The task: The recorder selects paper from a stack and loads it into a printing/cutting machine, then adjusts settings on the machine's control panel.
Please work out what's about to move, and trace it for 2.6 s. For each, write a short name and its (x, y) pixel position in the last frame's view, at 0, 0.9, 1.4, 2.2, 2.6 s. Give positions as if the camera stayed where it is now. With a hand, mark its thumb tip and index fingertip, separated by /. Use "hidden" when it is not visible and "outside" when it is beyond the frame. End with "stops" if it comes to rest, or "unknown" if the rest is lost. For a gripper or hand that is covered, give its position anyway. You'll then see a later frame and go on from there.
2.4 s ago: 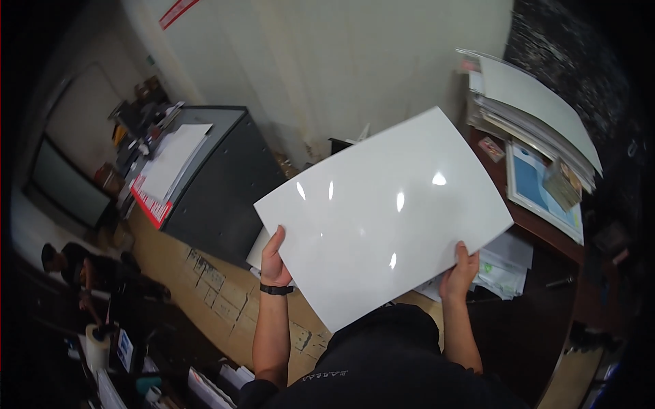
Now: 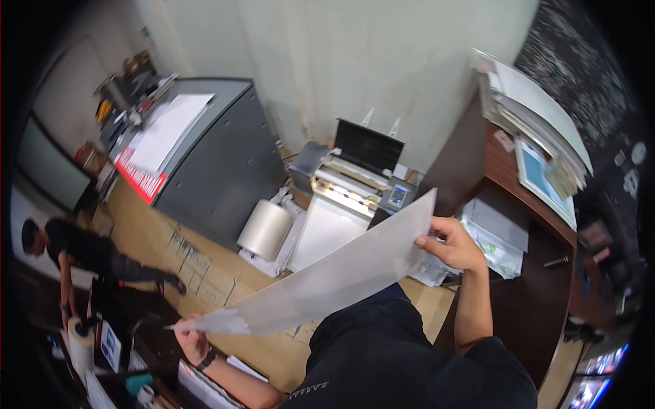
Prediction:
large glossy white sheet: (333, 279) (368, 100) (389, 69) (381, 92) (381, 110)
left hand: (192, 332)/(191, 326) (254, 294)/(259, 293) (313, 318)/(317, 319) (317, 326)/(322, 327) (315, 334)/(323, 338)
right hand: (415, 241)/(409, 232) (410, 43)/(413, 37) (396, 40)/(394, 38) (389, 62)/(388, 64) (384, 83)/(383, 85)

